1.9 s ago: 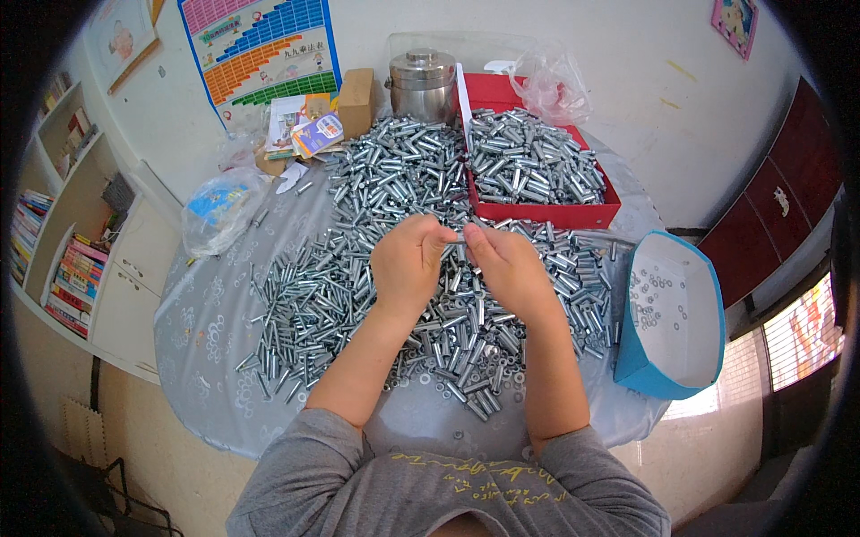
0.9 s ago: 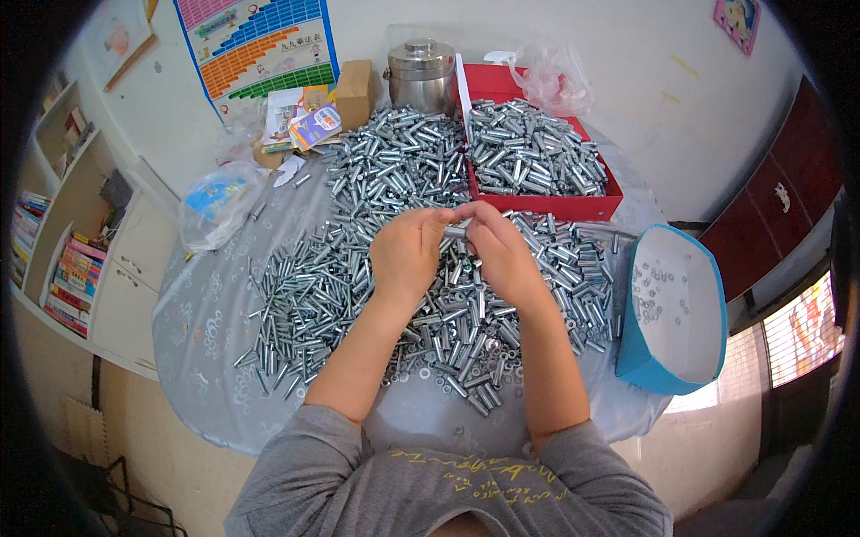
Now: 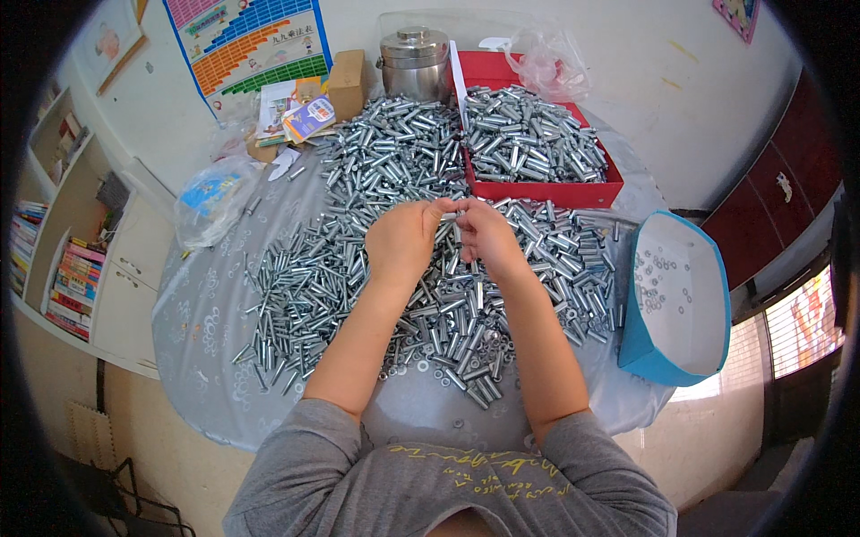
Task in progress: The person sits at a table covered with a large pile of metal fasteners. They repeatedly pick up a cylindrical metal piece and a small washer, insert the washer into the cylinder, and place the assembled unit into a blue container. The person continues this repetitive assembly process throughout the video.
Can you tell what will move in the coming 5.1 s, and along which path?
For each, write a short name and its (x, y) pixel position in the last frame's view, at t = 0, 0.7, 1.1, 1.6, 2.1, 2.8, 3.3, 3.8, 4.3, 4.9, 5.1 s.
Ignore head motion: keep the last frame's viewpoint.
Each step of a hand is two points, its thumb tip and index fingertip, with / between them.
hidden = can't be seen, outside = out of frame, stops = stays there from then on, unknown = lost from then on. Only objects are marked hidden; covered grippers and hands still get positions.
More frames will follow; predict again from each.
silver sleeve anchor bolt: (449, 216) (443, 215) (442, 220) (447, 210) hidden hidden hidden hidden (476, 207) (454, 231) (449, 233)
left hand: (441, 200)/(432, 212) (438, 198)/(428, 213) (441, 199)/(427, 214) (440, 197)/(424, 219) (414, 191)/(388, 211) (417, 188)/(401, 201) (424, 195)/(410, 203) (433, 198)/(421, 206) (460, 244)/(416, 153) (485, 265)/(443, 230) (483, 266)/(444, 225)
right hand: (460, 202)/(448, 211) (463, 196)/(443, 211) (460, 213)/(446, 222) (462, 206)/(467, 205) (491, 218)/(503, 199) (636, 305)/(647, 312) (637, 353)/(644, 355) (651, 301)/(660, 301) (476, 233)/(485, 202) (464, 221)/(465, 223) (462, 222)/(463, 226)

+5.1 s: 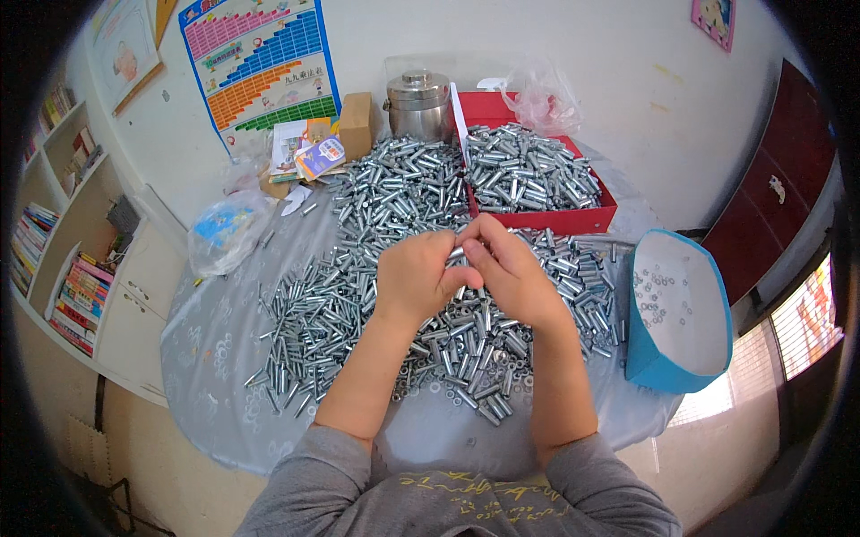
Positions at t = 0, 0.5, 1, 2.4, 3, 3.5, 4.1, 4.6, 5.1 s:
silver sleeve anchor bolt: (457, 255) (474, 248) (458, 240) hidden hidden hidden hidden hidden hidden
left hand: (489, 283)/(451, 250) (505, 279)/(453, 263) (450, 236)/(439, 256) (463, 229)/(438, 265) (471, 221)/(449, 260) (478, 198)/(461, 247) (457, 194)/(441, 245) (460, 198)/(441, 247) (472, 202)/(451, 248)
right hand: (469, 244)/(470, 248) (484, 223)/(482, 242) (464, 234)/(476, 244) (462, 241)/(452, 246) (461, 223)/(450, 230) (482, 217)/(474, 220) (471, 278)/(480, 267) (477, 265)/(489, 262) (472, 277)/(483, 267)

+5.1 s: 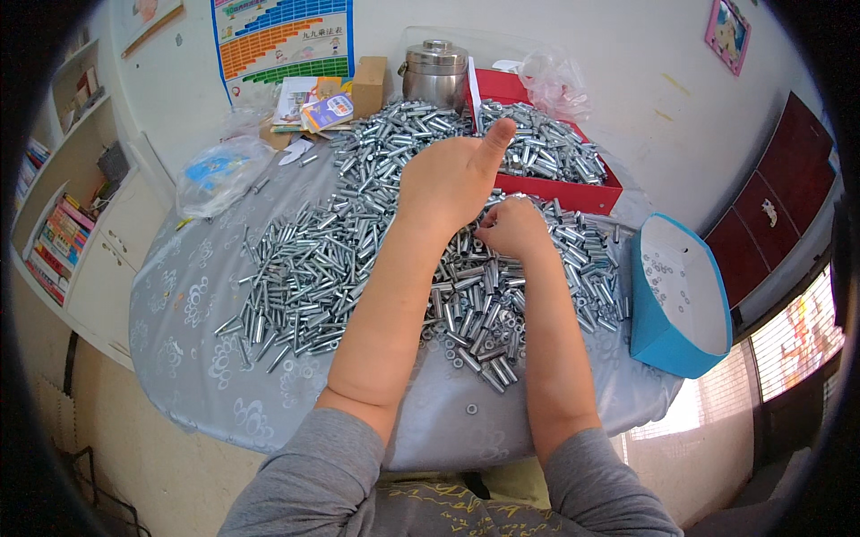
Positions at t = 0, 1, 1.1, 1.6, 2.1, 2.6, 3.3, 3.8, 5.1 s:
left hand: (514, 120)/(474, 185) (513, 139)/(474, 193) (511, 142)/(474, 193) (510, 149)/(475, 198) (510, 151)/(471, 200) (509, 157)/(470, 203) (508, 159)/(470, 204) (514, 163)/(479, 204) (528, 160)/(483, 204)
right hand: (479, 238)/(490, 230) (500, 162)/(488, 175) (505, 159)/(491, 165) (512, 166)/(496, 166) (505, 169)/(492, 178) (506, 174)/(491, 176) (517, 172)/(515, 182) (510, 178)/(500, 195) (511, 174)/(506, 162)

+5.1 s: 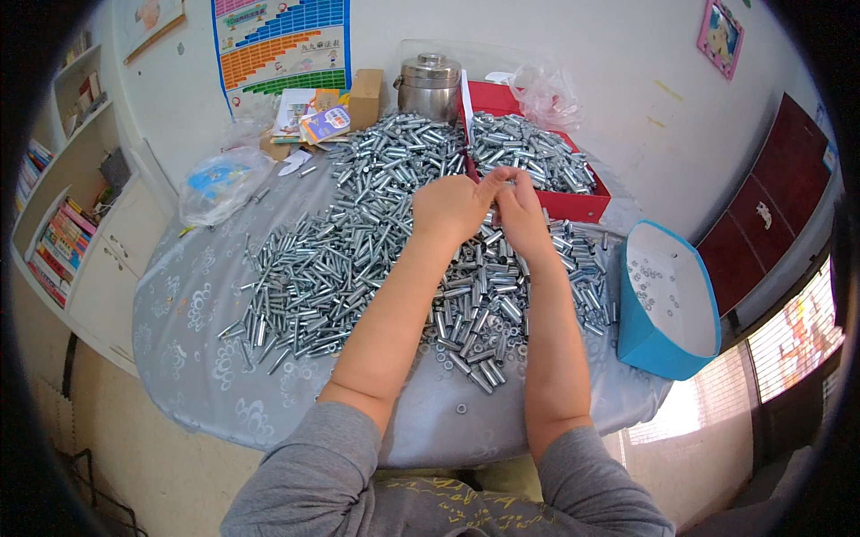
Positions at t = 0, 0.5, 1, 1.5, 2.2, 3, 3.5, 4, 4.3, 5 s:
left hand: (512, 173)/(472, 214) (504, 165)/(464, 205) (511, 171)/(471, 208) (509, 172)/(473, 213) (520, 187)/(487, 207) (453, 366)/(425, 330) (446, 383)/(418, 347) (454, 382)/(418, 348) (456, 384)/(421, 352) (454, 373)/(414, 347)
right hand: (498, 185)/(494, 173) (494, 183)/(487, 178) (500, 181)/(492, 213) (496, 196)/(487, 198) (502, 183)/(491, 210) (446, 340)/(452, 333) (456, 357)/(463, 349) (457, 340)/(464, 354) (458, 349)/(466, 350) (452, 328)/(460, 360)

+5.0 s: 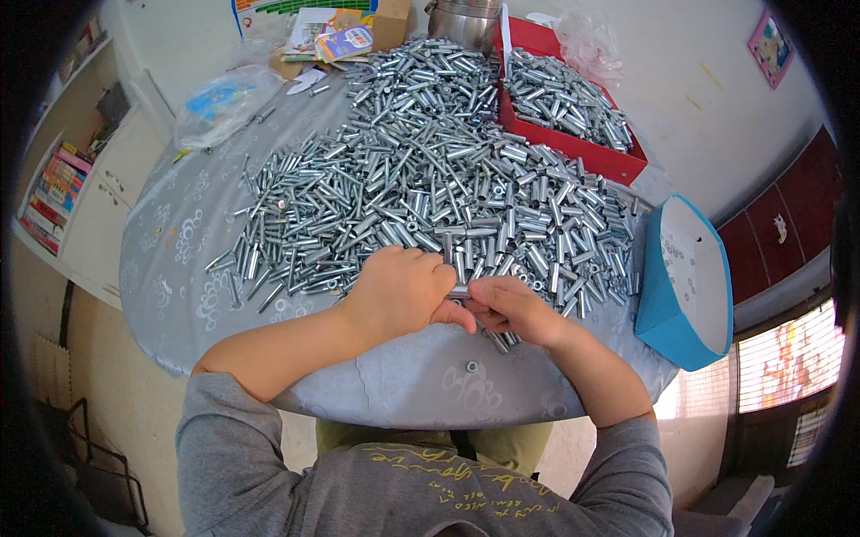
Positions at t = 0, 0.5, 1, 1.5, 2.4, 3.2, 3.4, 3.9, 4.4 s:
silver sleeve anchor bolt: (458, 291) (442, 250) (460, 290) (462, 280) hidden hidden hidden hidden hidden
left hand: (470, 328)/(426, 293) (464, 270)/(415, 259) (473, 314)/(440, 293) (471, 305)/(428, 287) (462, 308)/(447, 283) (428, 224)/(415, 196) (418, 214)/(415, 204) (403, 226)/(403, 235) (409, 224)/(383, 233)
right hand: (474, 275)/(477, 314) (532, 235)/(530, 228) (468, 313)/(464, 277) (483, 287)/(480, 269) (562, 110)/(564, 111) (432, 190)/(423, 179) (423, 198)/(415, 187) (419, 206)/(414, 204) (425, 212)/(421, 214)

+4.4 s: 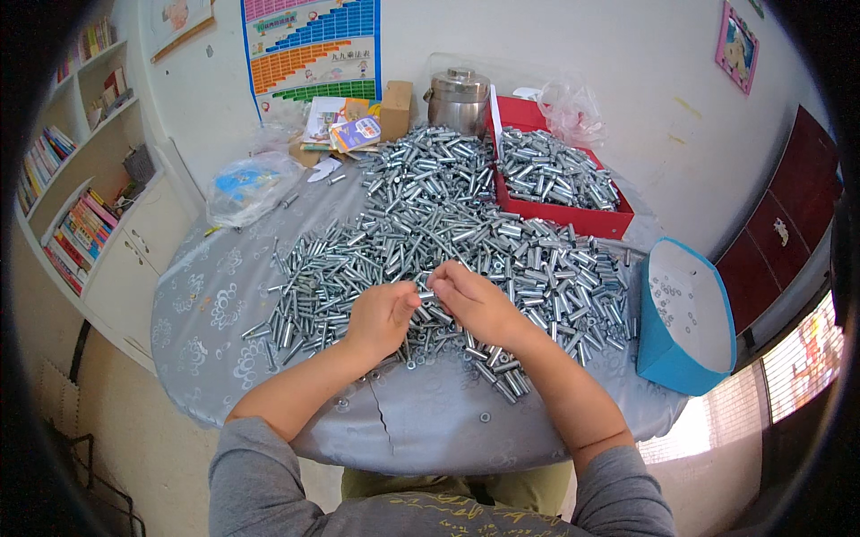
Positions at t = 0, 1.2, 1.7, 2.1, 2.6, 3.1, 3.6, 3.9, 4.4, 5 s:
silver sleeve anchor bolt: (423, 295) (430, 302) (430, 303) (436, 313) (437, 311) (435, 309) (435, 300) (433, 301) (427, 299) (435, 302)
left hand: (423, 299)/(402, 307) (425, 297)/(410, 311) (426, 294)/(413, 311) (431, 300)/(413, 314) (431, 298)/(421, 314) (428, 295)/(416, 312) stops
right hand: (436, 288)/(433, 290) (440, 286)/(430, 295) (442, 291)/(427, 297) (445, 288)/(434, 292) (439, 291)/(429, 312) (441, 290)/(429, 310) (450, 282)/(435, 294) (446, 306)/(433, 311) (479, 258)/(478, 251) (444, 296)/(435, 305)

